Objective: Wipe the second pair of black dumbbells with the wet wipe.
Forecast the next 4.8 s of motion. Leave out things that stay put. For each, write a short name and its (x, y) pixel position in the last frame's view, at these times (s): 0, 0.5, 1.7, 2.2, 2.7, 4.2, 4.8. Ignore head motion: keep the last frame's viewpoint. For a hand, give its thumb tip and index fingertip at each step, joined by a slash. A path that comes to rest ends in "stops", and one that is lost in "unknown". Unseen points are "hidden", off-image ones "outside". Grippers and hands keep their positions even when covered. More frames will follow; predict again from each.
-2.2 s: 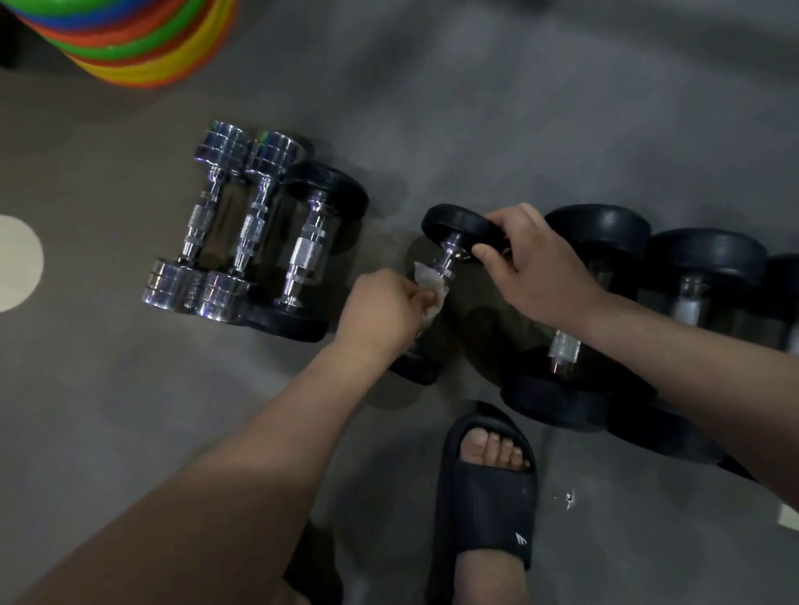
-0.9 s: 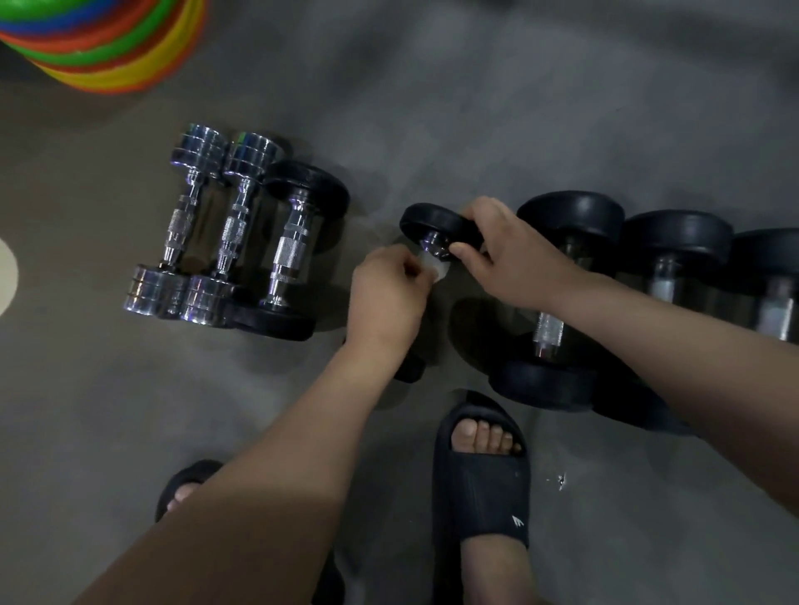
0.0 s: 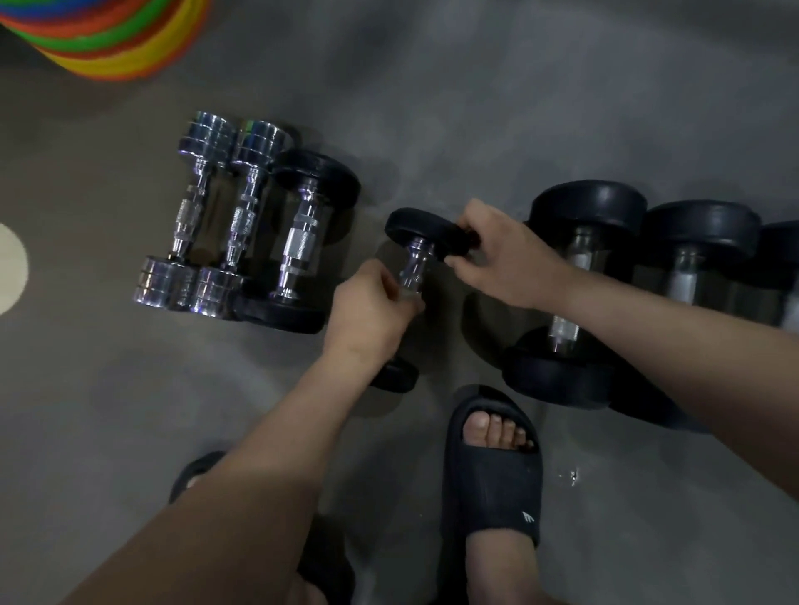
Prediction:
small black dumbbell with chrome handle: (404, 297) (419, 307) (413, 244) (416, 251) (415, 256) (413, 252) (414, 260)
white wet wipe: (411, 297) (425, 301) hidden (408, 269) (401, 295) (402, 262) (421, 242)
left hand: (419, 299)/(391, 295) (437, 297)/(411, 316) (437, 225)/(421, 230) (419, 270)/(402, 281) (392, 277)/(386, 287) (390, 257)/(387, 244) (370, 278)/(387, 266)
right hand: (451, 259)/(465, 242) (448, 255)/(469, 252) (465, 196)/(461, 169) (466, 208)/(470, 207) (470, 211)/(467, 199) (414, 269)/(412, 261) (428, 239)/(425, 233)

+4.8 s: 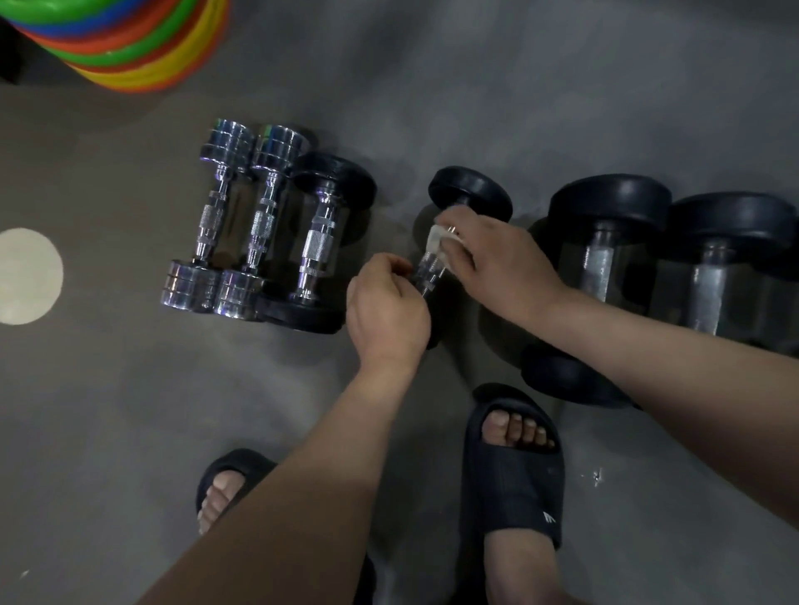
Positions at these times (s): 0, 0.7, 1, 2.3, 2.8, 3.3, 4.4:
small black dumbbell with chrome handle: (432, 259) (430, 254) (431, 253) (467, 272) (442, 253) (449, 257) (464, 265)
white wet wipe: (439, 242) (416, 271) hidden (438, 292) (437, 221) (436, 249) (455, 243)
left hand: (389, 278)/(405, 266) (372, 278)/(389, 263) (372, 279)/(386, 263) (470, 361)/(409, 293) (449, 338)/(398, 288) (460, 343)/(391, 287) (481, 349)/(416, 304)
right hand: (446, 238)/(442, 232) (435, 294)/(419, 281) (428, 308)/(412, 287) (454, 316)/(436, 303) (466, 243)/(436, 222) (456, 269)/(437, 250) (469, 267)/(447, 237)

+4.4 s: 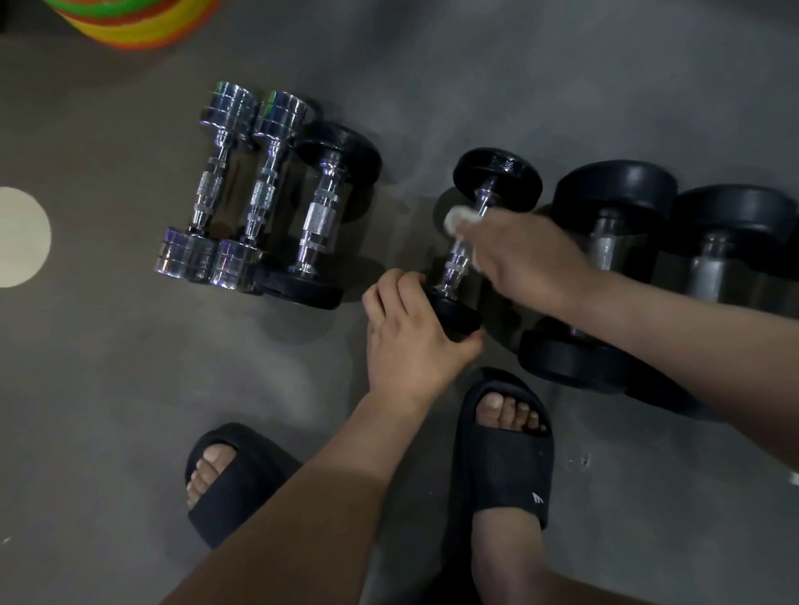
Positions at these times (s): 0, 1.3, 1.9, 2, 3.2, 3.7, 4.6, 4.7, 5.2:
small black dumbbell with chrome handle: (467, 244) (435, 226) (426, 221) (425, 222) (414, 223) (445, 245) (416, 240) (415, 242) (405, 240)
white wet wipe: (459, 222) (456, 222) (423, 196) (425, 193) (474, 219) (481, 218) (422, 213) (416, 229) (407, 198)
left hand: (480, 330)/(417, 282) (435, 305)/(382, 264) (446, 300)/(373, 252) (449, 303)/(374, 252) (416, 254)/(398, 257) (437, 277)/(423, 267) (444, 315)/(363, 279) (441, 314)/(359, 276) (418, 311)/(336, 277)
right hand: (472, 247)/(452, 216) (469, 249)/(464, 236) (432, 213)/(413, 203) (441, 222)/(417, 197) (482, 216)/(489, 209) (487, 219)/(492, 202) (431, 209)/(432, 215) (425, 242)/(418, 239) (421, 206)/(420, 200)

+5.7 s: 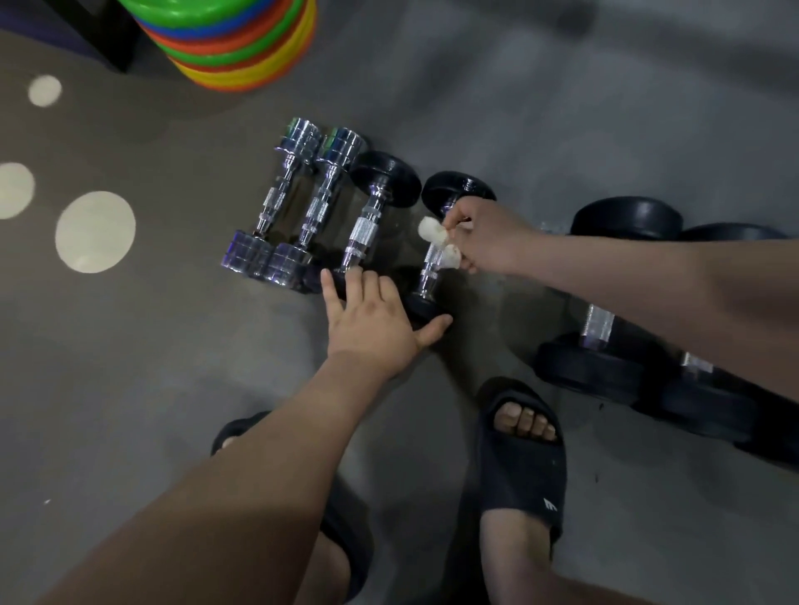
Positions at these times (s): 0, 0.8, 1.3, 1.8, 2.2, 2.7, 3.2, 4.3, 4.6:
small black dumbbell with chrome handle: (437, 253) (439, 250) (440, 250) (439, 250) (438, 250) (459, 256) (471, 264) (464, 263) (455, 257)
white wet wipe: (438, 240) (449, 227) (443, 229) (434, 245) (428, 259) (457, 246) (455, 278) (454, 268) (441, 272)
left hand: (446, 313)/(375, 286) (448, 314)/(377, 286) (448, 314)/(376, 291) (447, 315)/(375, 291) (447, 316)/(375, 290) (464, 315)/(413, 308) (479, 316)/(422, 314) (460, 316)/(402, 298) (432, 307)/(405, 294)
right hand: (456, 228)/(445, 235) (451, 237)/(453, 224) (460, 238)/(454, 222) (449, 253)/(442, 244) (443, 266)/(438, 263) (473, 251)/(466, 240) (473, 283)/(458, 270) (475, 270)/(457, 254) (449, 284)/(445, 279)

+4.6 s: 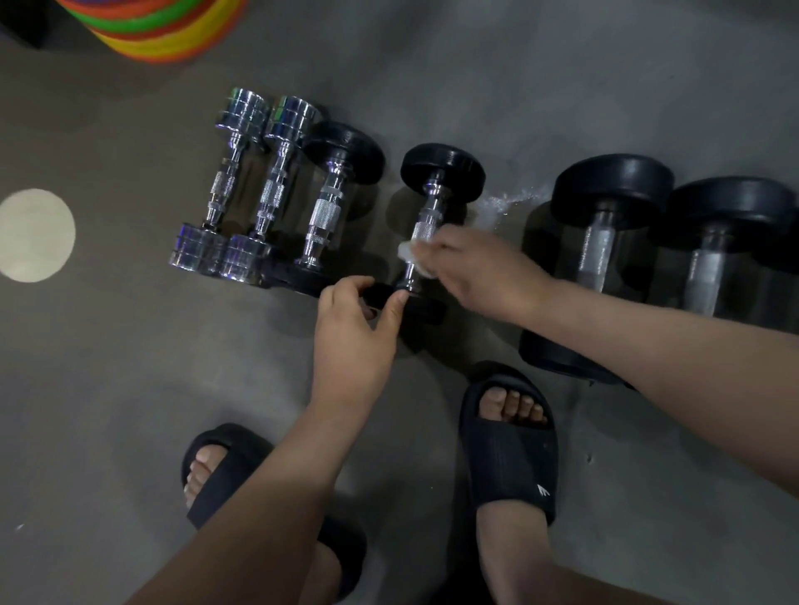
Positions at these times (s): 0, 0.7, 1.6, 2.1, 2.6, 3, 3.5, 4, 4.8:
small black dumbbell with chrome handle: (423, 237) (413, 232) (406, 231) (431, 236) (413, 238) (412, 239) (412, 237) stops
white wet wipe: (411, 254) (402, 272) (423, 236) (447, 241) (413, 201) (408, 231) (404, 234) (398, 277) (435, 208)
left hand: (401, 294)/(372, 282) (372, 287)/(373, 277) (419, 303)/(365, 274) (419, 300)/(386, 270) (433, 303)/(372, 293) (430, 306)/(364, 284) (427, 307)/(367, 287) (428, 310)/(379, 296) (425, 259)/(390, 249)
right hand: (419, 267)/(416, 261) (424, 275)/(418, 276) (415, 253)/(407, 234) (433, 240)/(428, 241) (412, 211)/(421, 210) (409, 225)/(408, 222) (411, 239)/(410, 239) (418, 280)/(401, 281) (446, 209)/(434, 199)

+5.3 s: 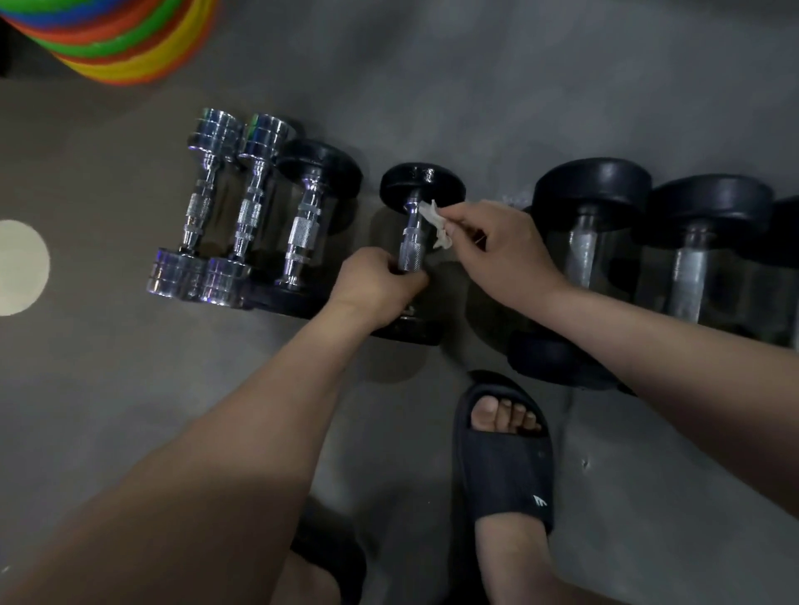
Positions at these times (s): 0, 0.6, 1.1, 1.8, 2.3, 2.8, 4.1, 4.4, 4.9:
small black dumbbell with chrome handle: (409, 252) (398, 255) (395, 254) (395, 253) (392, 252) (395, 255) (392, 263) stops
white wet wipe: (436, 222) (385, 275) (394, 252) (391, 265) (389, 261) (418, 221) (397, 231) (391, 262) (395, 229)
left hand: (419, 276)/(403, 294) (437, 329)/(402, 295) (434, 331)/(391, 289) (432, 330)/(388, 299) (426, 326)/(379, 296) (412, 291)/(385, 284) (419, 334)/(359, 299) (424, 342)/(364, 305) (423, 341)/(363, 307)
right hand: (448, 223)/(437, 209) (406, 284)/(394, 279) (407, 256)/(391, 249) (407, 275)/(394, 269) (405, 268)/(395, 266) (435, 226)/(427, 221) (409, 241)/(403, 238) (413, 268)/(393, 259) (412, 239)/(397, 223)

